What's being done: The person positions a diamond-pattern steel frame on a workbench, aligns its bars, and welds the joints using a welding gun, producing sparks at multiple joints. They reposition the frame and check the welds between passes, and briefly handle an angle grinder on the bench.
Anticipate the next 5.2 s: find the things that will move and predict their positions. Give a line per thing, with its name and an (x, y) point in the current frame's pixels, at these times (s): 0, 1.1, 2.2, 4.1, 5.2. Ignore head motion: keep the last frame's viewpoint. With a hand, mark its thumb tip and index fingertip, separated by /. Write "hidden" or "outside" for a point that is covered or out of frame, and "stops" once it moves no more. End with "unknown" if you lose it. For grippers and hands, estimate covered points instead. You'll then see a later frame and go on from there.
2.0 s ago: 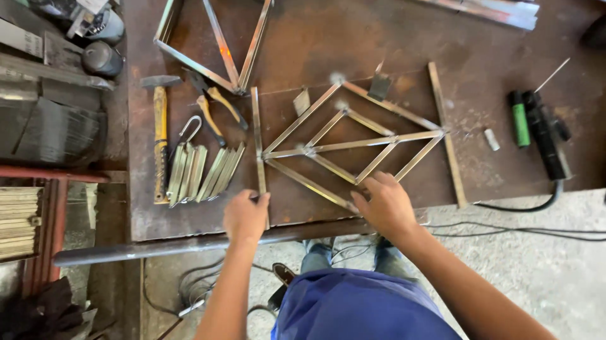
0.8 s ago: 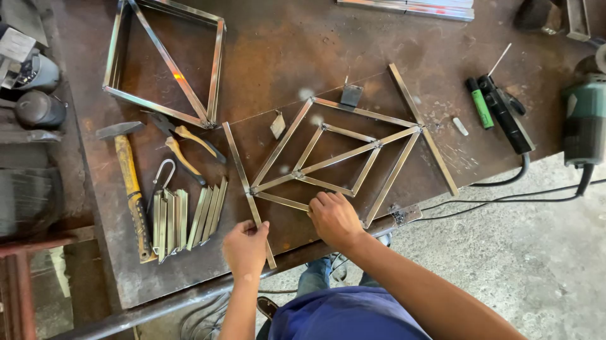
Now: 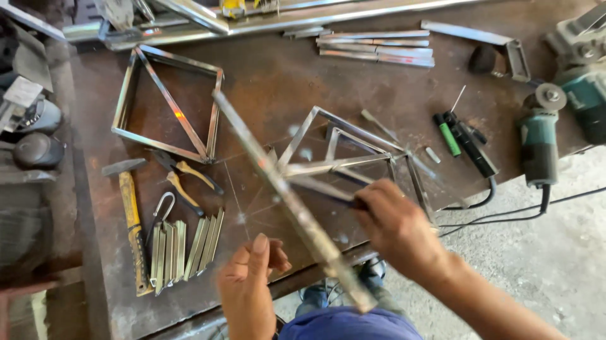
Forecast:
diamond-pattern steel frame with end bars: (348, 162) (501, 139) (327, 193) (322, 184) (310, 187)
black welding electrode holder: (471, 146) (471, 146) (471, 146) hidden (240, 232)
left hand: (266, 244)/(282, 250) (348, 249)/(352, 233) (257, 260)/(251, 251) (259, 249)/(256, 256) (261, 249)/(259, 258)
right hand: (358, 208)/(357, 203) (600, 186)/(588, 176) (380, 205)/(382, 205) unknown

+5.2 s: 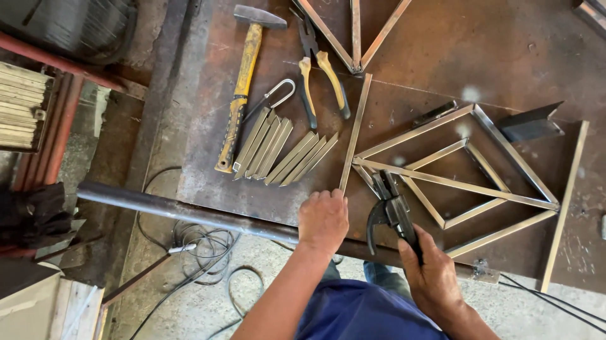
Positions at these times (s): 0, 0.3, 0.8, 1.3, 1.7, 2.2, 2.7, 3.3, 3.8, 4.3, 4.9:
left hand: (343, 199)/(335, 206) (343, 200)/(335, 206) (343, 200)/(334, 206) (343, 200)/(335, 207) (344, 199)/(335, 206) (344, 198)/(335, 205) (345, 198)/(336, 204) (345, 194)/(336, 201) (343, 190)/(335, 197) (343, 191)/(335, 197) (339, 200)/(337, 191)
right hand: (402, 247)/(409, 227) (401, 245)/(407, 224) (398, 242)/(404, 223) (398, 241)/(402, 223) (398, 240)/(403, 222) (400, 240)/(405, 220) (400, 240)/(403, 222) (400, 239)/(406, 221) stops

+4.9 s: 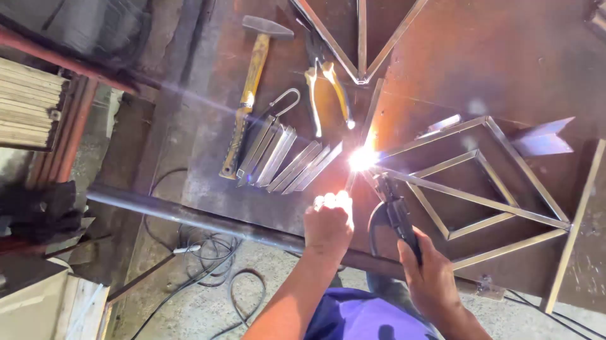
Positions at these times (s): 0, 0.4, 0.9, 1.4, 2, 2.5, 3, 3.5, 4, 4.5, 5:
black welding electrode holder: (400, 219) (402, 219) (398, 220) (398, 220) (393, 225) (393, 223) (396, 226) (402, 226) (506, 287) outside (600, 301)
left hand: (345, 210)/(342, 201) (347, 202)/(339, 206) (345, 205)/(339, 207) (344, 220)/(334, 223) (344, 202)/(338, 207) (338, 220)/(336, 212) (346, 206)/(338, 206) (349, 203)/(340, 209) (344, 197)/(329, 204) (539, 292)/(495, 302) (539, 289)/(536, 315)
right hand: (403, 249)/(407, 233) (406, 250)/(413, 231) (402, 249)/(409, 230) (401, 250)/(407, 234) (399, 256)/(405, 234) (399, 254)/(398, 243) (400, 256)/(407, 237) (406, 258)/(412, 240) (509, 326)/(507, 302) outside (605, 339)/(591, 321)

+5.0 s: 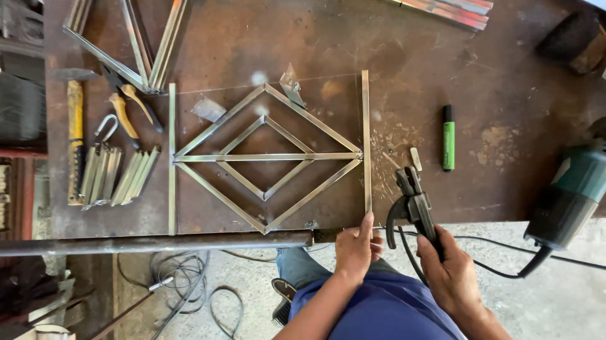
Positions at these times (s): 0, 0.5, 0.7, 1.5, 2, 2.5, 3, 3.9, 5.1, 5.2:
black welding electrode holder: (419, 211) (408, 208) (409, 207) (402, 201) (404, 201) (400, 200) (399, 196) (392, 198) (396, 201) (399, 203)
left hand: (369, 216)/(379, 242) (364, 214)/(379, 245) (365, 214)/(377, 249) (363, 212)/(377, 245) (362, 210)/(374, 245) (362, 210)/(374, 243) (362, 207)/(373, 241) (374, 231)/(372, 250) (361, 210)/(373, 243) (361, 210)/(372, 245)
right hand: (422, 244)/(422, 232) (413, 240)/(414, 227) (412, 238)/(413, 226) (406, 231)/(411, 216) (408, 232)/(414, 218) (403, 229)/(410, 212) (403, 228)/(411, 211) (398, 230)/(402, 215) (403, 233)/(410, 213) (406, 234)/(412, 215)

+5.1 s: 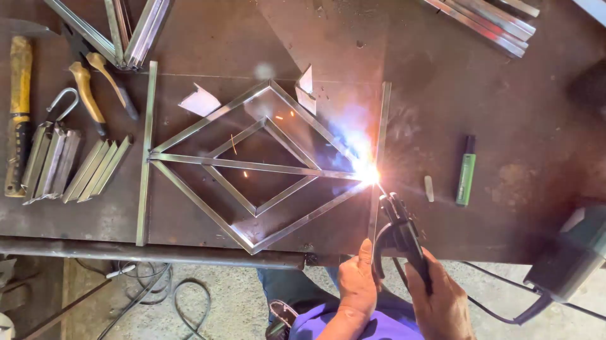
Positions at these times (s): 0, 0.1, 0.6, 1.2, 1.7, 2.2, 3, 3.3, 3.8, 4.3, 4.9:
diamond-pattern steel frame with end bars: (260, 166) (260, 167) (260, 164) (259, 167) (261, 168) (260, 168) (259, 168) (259, 169) (261, 169) (262, 174) (273, 171)
black welding electrode holder: (406, 236) (409, 239) (408, 241) (405, 241) (406, 242) (404, 239) (405, 240) (404, 242) (472, 236) (503, 204) (515, 211)
left hand: (366, 244)/(377, 281) (367, 244)/(376, 283) (368, 242)/(371, 279) (366, 244)/(373, 277) (369, 245)/(376, 283) (366, 246)/(371, 279) (367, 245)/(370, 280) (366, 259)/(368, 271) (366, 245)/(378, 285) (366, 249)/(378, 281) (179, 242)/(173, 250)
right hand: (412, 275)/(420, 252) (415, 276)/(423, 254) (415, 279)/(426, 257) (414, 279)/(419, 258) (415, 280)/(424, 258) (412, 278)/(418, 257) (412, 277)/(420, 257) (411, 277)/(415, 259) (470, 270)/(470, 253) (483, 231)/(516, 217) (406, 262)/(416, 257)

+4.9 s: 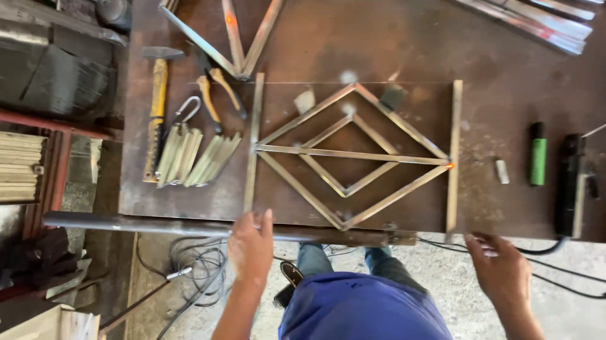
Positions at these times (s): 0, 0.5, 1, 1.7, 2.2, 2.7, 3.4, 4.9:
diamond-pattern steel frame with end bars: (350, 155) (352, 158) (343, 157) (348, 169) (352, 171) (356, 155) (352, 137) (347, 138)
black welding electrode holder: (571, 186) (571, 186) (571, 186) (571, 186) (587, 200) (503, 267) (382, 156) (374, 120)
left hand: (270, 214)/(262, 223) (251, 207)/(241, 209) (245, 208)/(236, 210) (251, 221)/(239, 223) (325, 230)/(317, 226) (373, 177)/(359, 157) (350, 161)/(351, 161) (343, 134)/(348, 132)
right hand: (470, 239)/(478, 237) (446, 245)/(455, 243) (437, 241)/(447, 242) (528, 244)/(542, 245) (568, 233)/(580, 233) (485, 309)/(489, 310) (380, 197)/(383, 198) (374, 153)/(375, 159)

